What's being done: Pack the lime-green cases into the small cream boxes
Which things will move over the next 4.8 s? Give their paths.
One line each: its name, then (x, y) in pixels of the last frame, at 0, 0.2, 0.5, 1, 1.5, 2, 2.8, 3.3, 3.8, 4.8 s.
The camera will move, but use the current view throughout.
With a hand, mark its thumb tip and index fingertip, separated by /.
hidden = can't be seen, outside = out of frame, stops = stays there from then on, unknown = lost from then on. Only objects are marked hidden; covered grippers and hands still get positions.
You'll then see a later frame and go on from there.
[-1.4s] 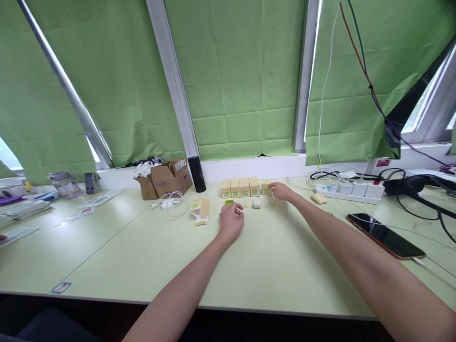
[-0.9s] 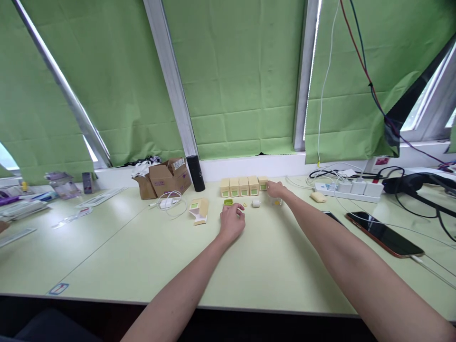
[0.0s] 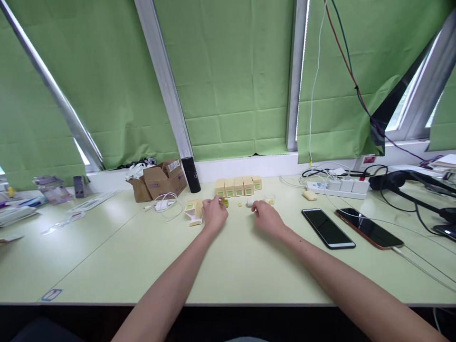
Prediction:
lime-green case: (224, 202) (224, 202) (225, 204) (234, 204) (249, 217) (249, 216) (249, 212) (247, 212) (245, 214) (249, 212)
left hand: (223, 208)/(225, 200) (223, 210)/(222, 196) (223, 211)/(224, 197) (231, 212)/(233, 196) (246, 224)/(248, 209) (244, 224)/(245, 212) (246, 220)/(246, 208) (245, 216)/(244, 212) (243, 211)/(241, 225) (241, 218)/(245, 203)
right hand: (260, 215)/(253, 212) (256, 223)/(250, 216) (257, 220)/(252, 216) (258, 219)/(253, 213) (252, 224)/(249, 213) (251, 224)/(250, 213) (251, 220)/(250, 209) (254, 219)/(248, 205) (254, 220)/(247, 209) (251, 217)/(250, 207)

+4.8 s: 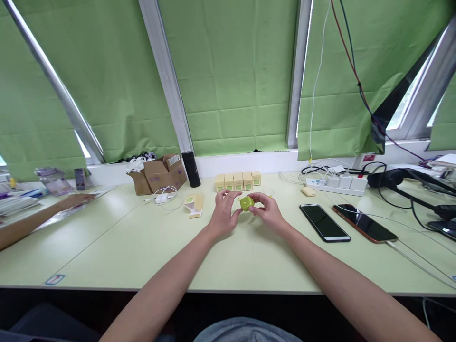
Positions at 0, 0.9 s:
lime-green case: (247, 203) (229, 192)
left hand: (239, 209)/(243, 194) (232, 198)/(226, 188)
right hand: (249, 208)/(248, 198) (248, 207)/(239, 203)

